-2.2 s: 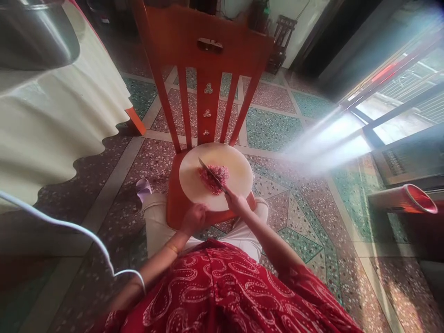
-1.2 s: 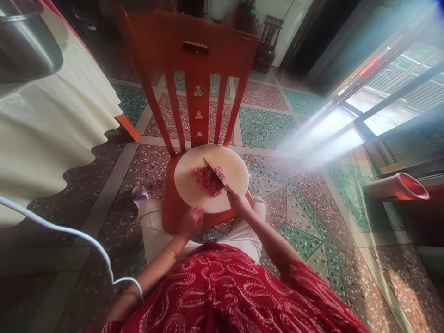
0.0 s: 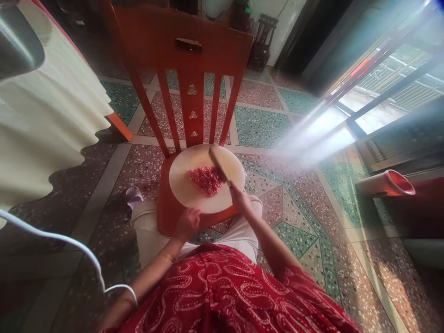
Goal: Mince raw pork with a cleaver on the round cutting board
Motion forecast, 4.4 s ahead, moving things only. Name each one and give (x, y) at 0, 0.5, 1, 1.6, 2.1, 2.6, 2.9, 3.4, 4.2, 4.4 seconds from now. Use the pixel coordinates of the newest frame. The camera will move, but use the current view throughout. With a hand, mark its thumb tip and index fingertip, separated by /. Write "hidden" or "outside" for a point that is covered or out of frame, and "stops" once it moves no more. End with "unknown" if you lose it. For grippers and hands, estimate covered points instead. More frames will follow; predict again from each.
steel cleaver with black handle: (220, 167) (221, 166) (236, 193) (210, 179) (210, 155) (203, 163) (200, 162) (202, 178) (199, 171) (201, 172)
right hand: (234, 190)/(232, 181) (234, 190)/(232, 181) (244, 212)/(243, 207) (220, 205)/(218, 194) (225, 191)/(222, 178) (218, 188)/(216, 176) (218, 192)/(214, 181) stops

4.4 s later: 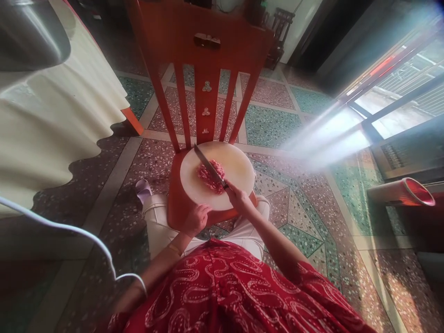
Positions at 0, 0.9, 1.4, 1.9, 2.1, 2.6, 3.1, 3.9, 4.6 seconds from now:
steel cleaver with black handle: (212, 169) (211, 180) (208, 173) (214, 186) (220, 198) (219, 189) (219, 165) (216, 170) (211, 170)
right hand: (226, 191)/(223, 182) (224, 197)/(220, 188) (223, 198)/(220, 188) (227, 202)/(224, 193) (245, 212)/(244, 206) (242, 191)/(243, 187) (236, 175)/(234, 180) (228, 187)/(225, 177) (223, 191)/(220, 181)

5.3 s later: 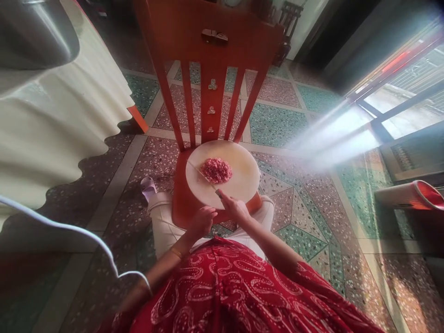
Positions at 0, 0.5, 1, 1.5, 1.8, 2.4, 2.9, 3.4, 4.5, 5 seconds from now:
steel cleaver with black handle: (206, 179) (207, 177) (228, 170) (219, 166) (219, 169) (216, 175) (209, 165) (215, 171) (244, 178) (223, 166)
right hand: (222, 204)/(220, 192) (223, 196)/(221, 185) (241, 186)/(237, 182) (231, 184)/(229, 174) (230, 186)/(228, 176) (229, 190)/(227, 181) (229, 190)/(227, 179) (232, 190)/(229, 181) (252, 193)/(245, 193) (234, 182)/(231, 175)

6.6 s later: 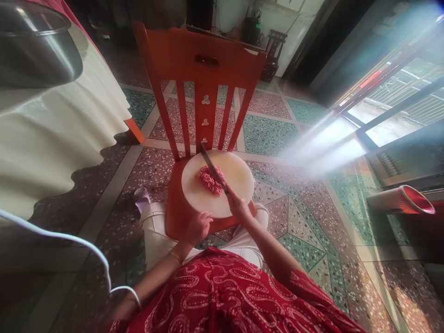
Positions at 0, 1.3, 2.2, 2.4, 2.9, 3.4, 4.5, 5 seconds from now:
steel cleaver with black handle: (214, 170) (211, 182) (212, 166) (214, 175) (219, 175) (222, 172) (222, 189) (219, 188)
left hand: (208, 223)/(214, 222) (209, 223)/(214, 224) (208, 223)/(214, 224) (208, 223)/(215, 224) (209, 223)/(215, 223) (207, 223)/(213, 223) (191, 226)/(198, 227) (198, 229)/(197, 219)

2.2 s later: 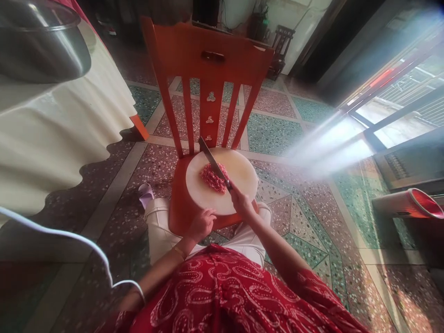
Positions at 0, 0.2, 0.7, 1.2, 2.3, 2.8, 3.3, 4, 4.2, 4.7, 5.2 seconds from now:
steel cleaver with black handle: (215, 165) (217, 173) (223, 173) (225, 171) (225, 187) (222, 186) (221, 180) (208, 164) (208, 178) (204, 169) (209, 175)
round white cutting board: (222, 180) (222, 180) (222, 180) (222, 180) (216, 189) (213, 185) stops
left hand: (211, 221)/(217, 222) (211, 221)/(217, 221) (211, 220)/(217, 221) (210, 220)/(216, 221) (194, 223)/(200, 225) (200, 226)/(200, 216) (201, 220)/(204, 212) (202, 221)/(208, 215) stops

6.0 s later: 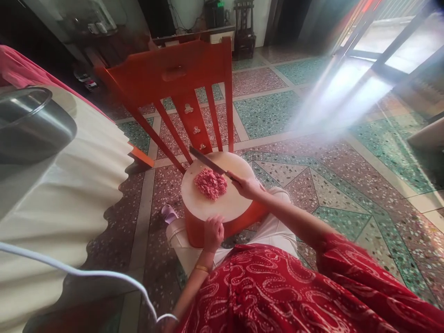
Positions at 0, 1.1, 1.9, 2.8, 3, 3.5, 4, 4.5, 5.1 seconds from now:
steel cleaver with black handle: (211, 164) (237, 168) (215, 177) (212, 184) (205, 176) (213, 184) (209, 186) (211, 180) (245, 192)
right hand: (235, 184)/(230, 174) (251, 176)/(248, 172) (244, 196)/(236, 185) (230, 195)/(225, 185) (228, 195)/(223, 185) (232, 195)/(227, 186) (231, 198)/(226, 188) (233, 196)/(227, 186) (255, 210)/(256, 204)

